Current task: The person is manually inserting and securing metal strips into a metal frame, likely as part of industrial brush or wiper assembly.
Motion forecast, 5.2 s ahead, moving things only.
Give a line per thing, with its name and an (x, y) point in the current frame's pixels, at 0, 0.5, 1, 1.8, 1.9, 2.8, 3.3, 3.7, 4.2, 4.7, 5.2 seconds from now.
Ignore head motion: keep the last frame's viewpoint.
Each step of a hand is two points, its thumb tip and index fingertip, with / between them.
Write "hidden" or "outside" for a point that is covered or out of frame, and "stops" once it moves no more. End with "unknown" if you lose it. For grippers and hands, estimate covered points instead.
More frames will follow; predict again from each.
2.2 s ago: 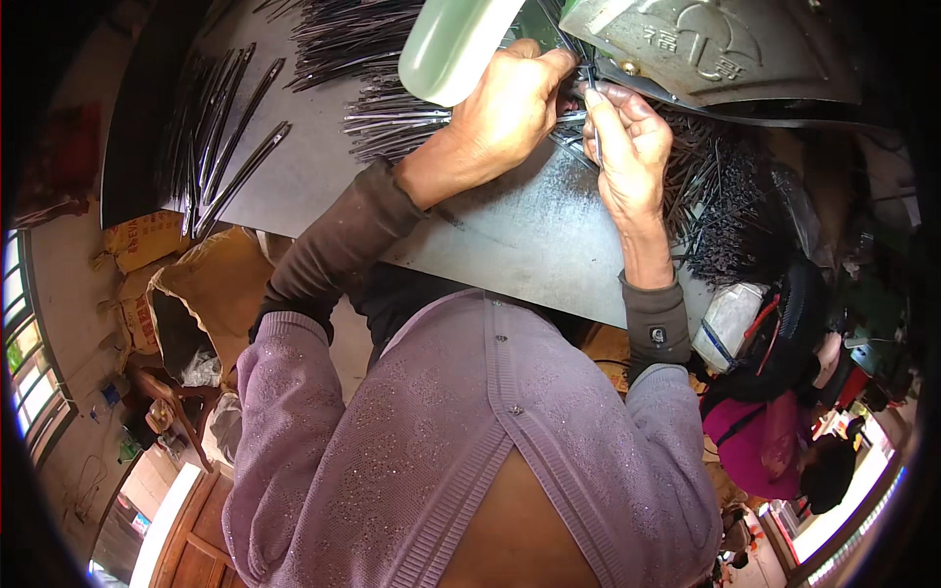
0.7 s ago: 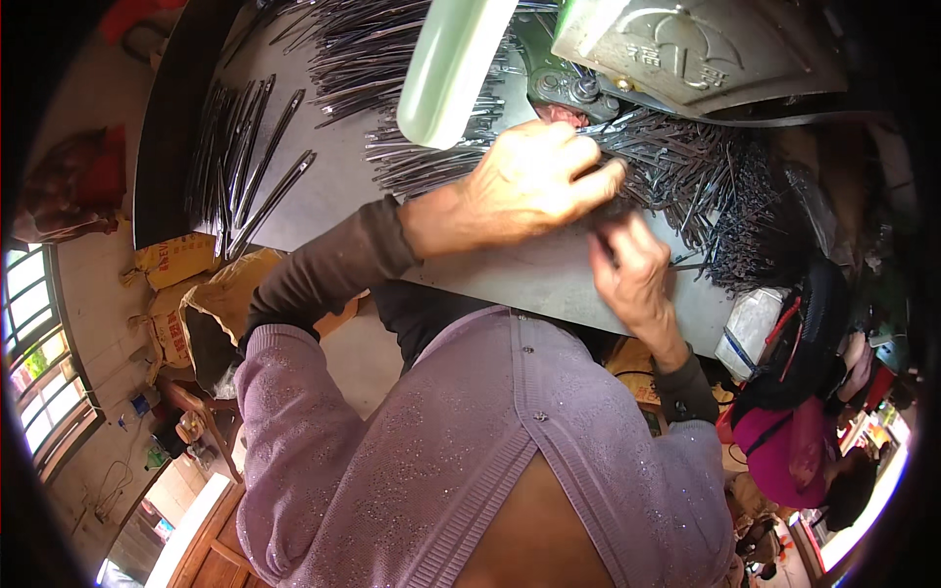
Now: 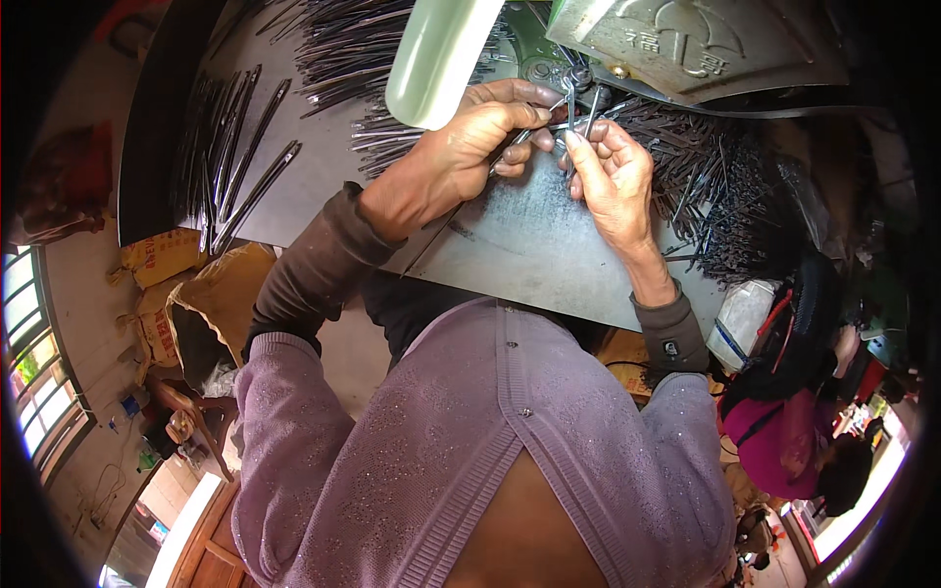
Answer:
short metal strut: (570, 115) (570, 117) (584, 100) (582, 94) (584, 98) (590, 95) (588, 93) hidden hidden hidden hidden
medium metal strip: (593, 115) (590, 116) (598, 113) (590, 115) (592, 123) (600, 126) (600, 124) (607, 123) (569, 149) (538, 119) hidden
long dark metal rib: (493, 165) (492, 163) (500, 154) (502, 146) (547, 87) (558, 172) (556, 171) (588, 191) (527, 131) (519, 112) (545, 72)
left hand: (543, 114)/(556, 103) (549, 106)/(559, 96) (571, 82)/(582, 70) (568, 81)/(577, 73) (567, 84)/(570, 76) (576, 75)/(580, 75) (578, 76)/(583, 74) (576, 83)/(578, 96) (508, 143)/(509, 163) (493, 128)/(486, 149) (512, 82)/(527, 89)
right hand: (568, 139)/(571, 147) (569, 133)/(570, 139) (586, 108)/(585, 111) (581, 106)/(578, 112) (585, 102)/(580, 108) (583, 120)/(578, 130) (584, 118)/(579, 129) (593, 123)/(587, 133) (604, 133)/(568, 135) (571, 99)/(537, 97) (669, 101)/(632, 86)

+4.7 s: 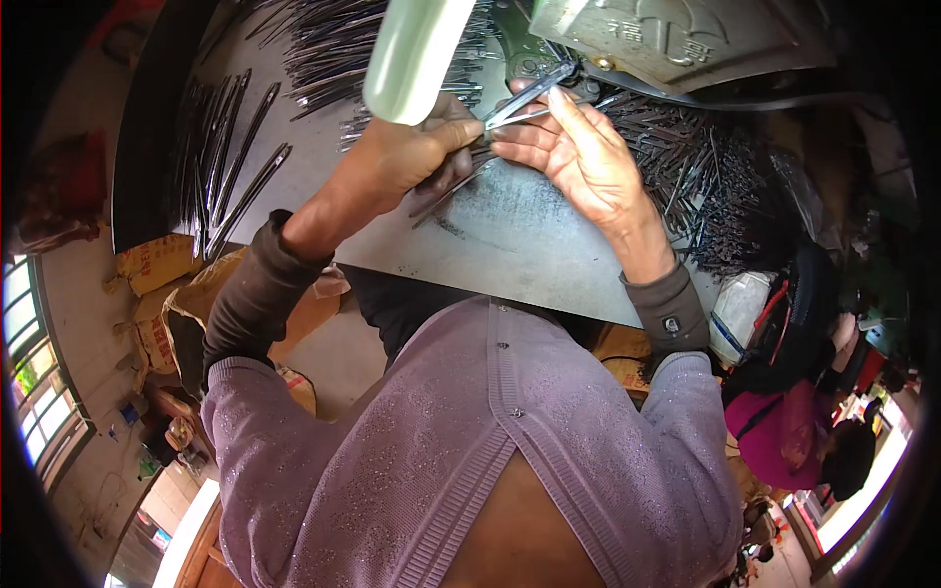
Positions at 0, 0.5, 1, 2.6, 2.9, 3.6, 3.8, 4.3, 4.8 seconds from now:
long dark metal rib: (507, 109) (532, 68) (540, 63) (553, 63) (543, 63) (549, 61) (556, 63) (584, 192) (494, 207)
left hand: (481, 125)/(474, 147) (499, 79)/(515, 86) (489, 51)/(508, 57) (491, 51)/(501, 53) (485, 51)/(492, 55) (479, 45)/(487, 52) (478, 46)/(487, 50) (527, 122)/(541, 130) (506, 130)/(512, 141)
right hand: (559, 95)/(525, 93) (658, 94)/(621, 81) (651, 88)/(613, 74) (648, 92)/(611, 80) (638, 89)/(603, 75) (637, 92)/(629, 87) (635, 92)/(628, 88) (705, 246)/(704, 232) (614, 189)/(613, 186)

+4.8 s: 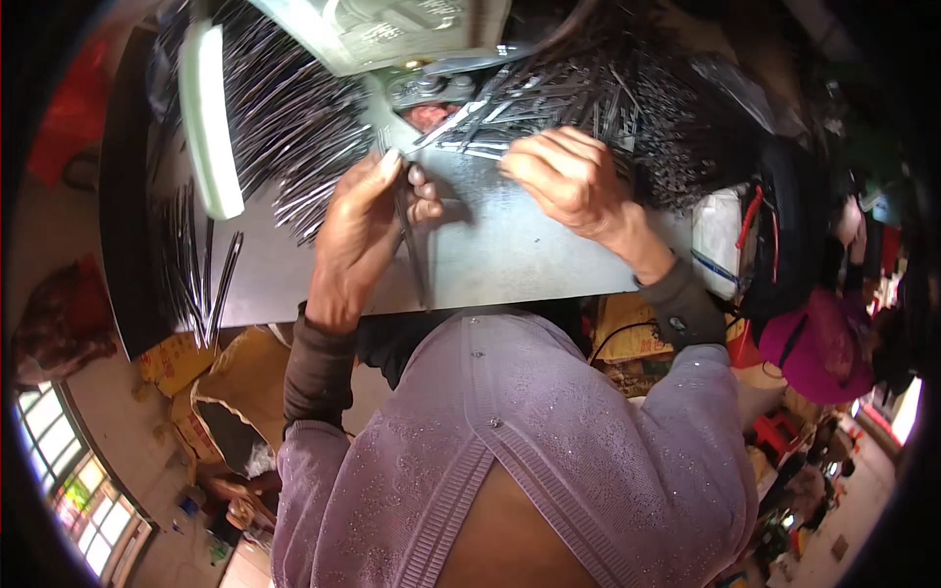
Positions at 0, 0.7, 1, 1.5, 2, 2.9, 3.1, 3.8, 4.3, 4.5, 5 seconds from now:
long dark metal rib: (407, 228) (397, 218) (393, 221) (392, 208) (401, 205) (419, 191) (418, 191) (280, 241) (209, 241) stops
thin metal wire: hidden (518, 196) (506, 195) (504, 190) (502, 185) (475, 187) (475, 187) hidden hidden hidden hidden
short metal strut: hidden hidden hidden hidden hidden hidden hidden hidden (444, 148) (455, 182) (462, 133)
medium metal strip: hidden hidden hidden hidden hidden hidden hidden (374, 226) (392, 190) (392, 195) (417, 99)
left hand: (393, 156)/(403, 163) (430, 116)/(424, 97) (429, 116)/(426, 92) (435, 97)/(436, 78) (437, 96)/(438, 78) (448, 81)/(436, 59) (449, 84)/(440, 64) (311, 111)/(311, 102) (386, 220)/(386, 202) (380, 225)/(381, 205) (415, 111)/(416, 92)
right hand: (527, 166)/(522, 164) (448, 112)/(451, 106) (446, 110)/(448, 105) unknown

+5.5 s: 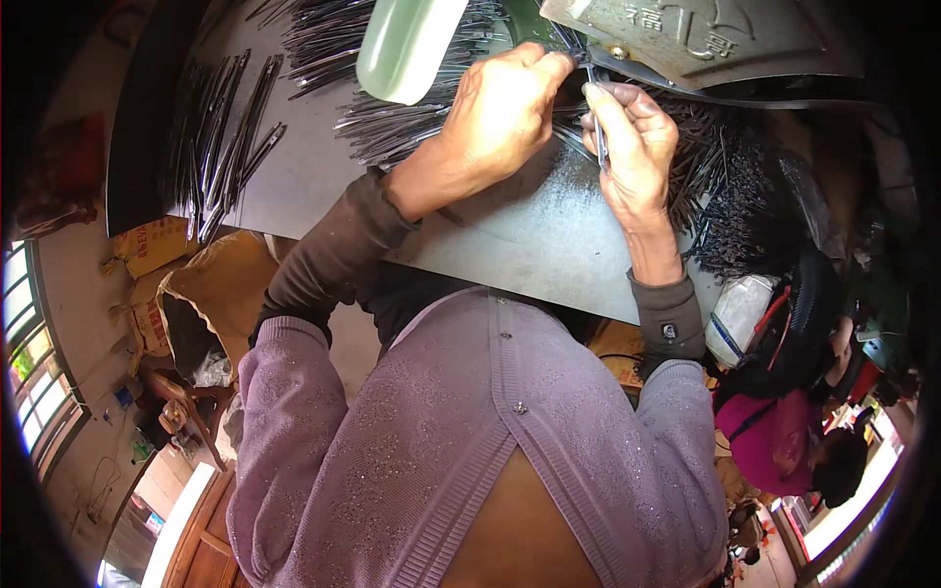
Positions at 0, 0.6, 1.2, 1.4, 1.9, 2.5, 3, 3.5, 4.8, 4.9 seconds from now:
short metal strut: (597, 121) (589, 110) (576, 122) (546, 112) (570, 189) (577, 103) (567, 96) (587, 81) stops
medium metal strip: (570, 50) (562, 39) (574, 115) (578, 147) (582, 211) (603, 121) (590, 105) (602, 100) (599, 116) (596, 117)
long dark metal rib: hidden hidden hidden hidden hidden (474, 165) (476, 164) (560, 65) (553, 152) (545, 152)
left hand: (542, 91)/(564, 71) (532, 75)/(562, 54) (546, 89)/(576, 59) (474, 49)/(478, 33) (448, 46)/(453, 28) (547, 98)/(562, 87) (541, 93)/(554, 81) (565, 61)/(578, 56) (571, 55)/(575, 57) (575, 55)/(577, 56)
right hand: (591, 92)/(590, 90) (587, 79)/(585, 71) (584, 75)/(564, 79) (547, 104)/(529, 111) (598, 213)/(601, 203) (583, 143)/(585, 152) (568, 121)/(570, 130) (589, 94)/(585, 99) (584, 103)/(570, 116) (581, 105)/(567, 117)

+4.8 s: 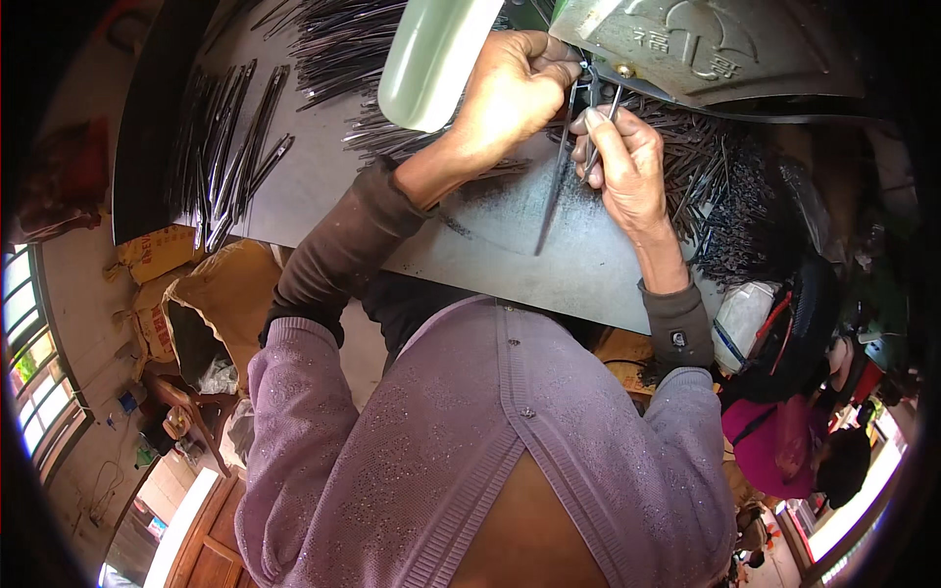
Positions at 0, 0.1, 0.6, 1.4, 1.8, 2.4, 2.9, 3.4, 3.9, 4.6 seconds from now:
medium metal strip: (606, 129) (603, 130) (607, 128) (564, 138) (533, 117) hidden hidden hidden hidden hidden
long dark metal rib: (560, 165) (552, 165) (558, 176) (506, 137) (504, 117) (514, 144) (557, 59) (560, 64) (567, 60) (599, 247)
left hand: (579, 69)/(582, 70) (582, 68)/(584, 69) (579, 68)/(580, 78) (494, 132)/(503, 156) (479, 128)/(478, 140) (441, 109)/(468, 124) (499, 44)/(519, 53) (499, 49)/(519, 59) (503, 35)/(513, 45) (595, 173)/(586, 188)
right hand: (591, 116)/(577, 128) (588, 118)/(574, 129) (593, 114)/(580, 129) (601, 123)/(568, 120) (578, 89)/(533, 84) (624, 114)/(590, 102) (668, 92)/(639, 76) (667, 97)/(635, 81) (659, 103)/(626, 94) (688, 202)/(693, 188)

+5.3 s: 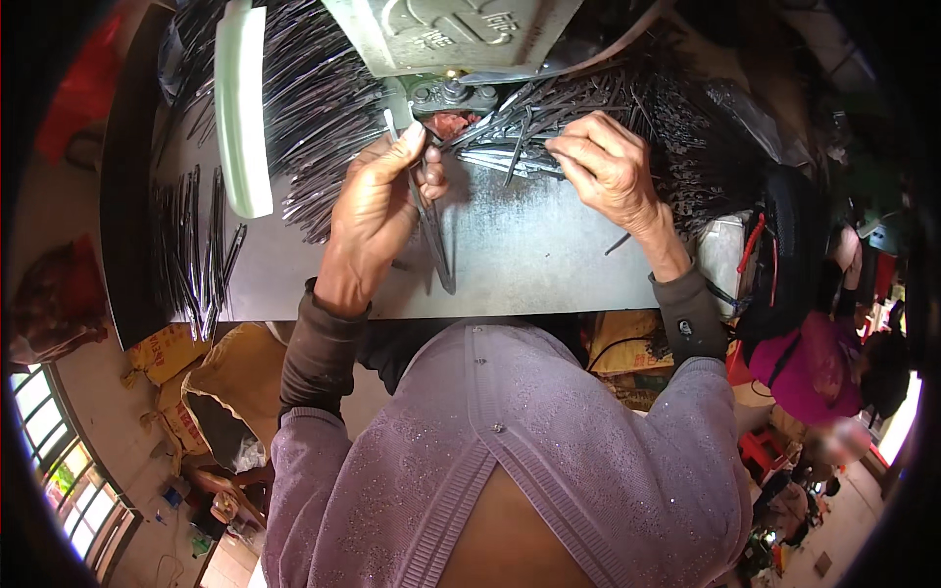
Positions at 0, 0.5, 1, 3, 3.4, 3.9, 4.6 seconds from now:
long dark metal rib: (426, 213) (415, 210) (415, 217) (432, 198) (435, 197) (414, 203) (218, 241)
thin metal wire: hidden hidden (531, 219) (479, 207) (480, 206) (463, 209) hidden
left hand: (412, 132)/(423, 138) (421, 135)/(433, 135) (456, 128)/(456, 113) (462, 91)/(459, 75) (465, 93)/(462, 79) (456, 85)/(461, 83) (412, 219)/(405, 212)
right hand: (564, 155)/(558, 145) (510, 162)/(499, 136) (481, 117)/(475, 133) (463, 135)/(462, 176) (464, 140)/(461, 174) (550, 190)/(544, 189) (514, 154)/(510, 147)

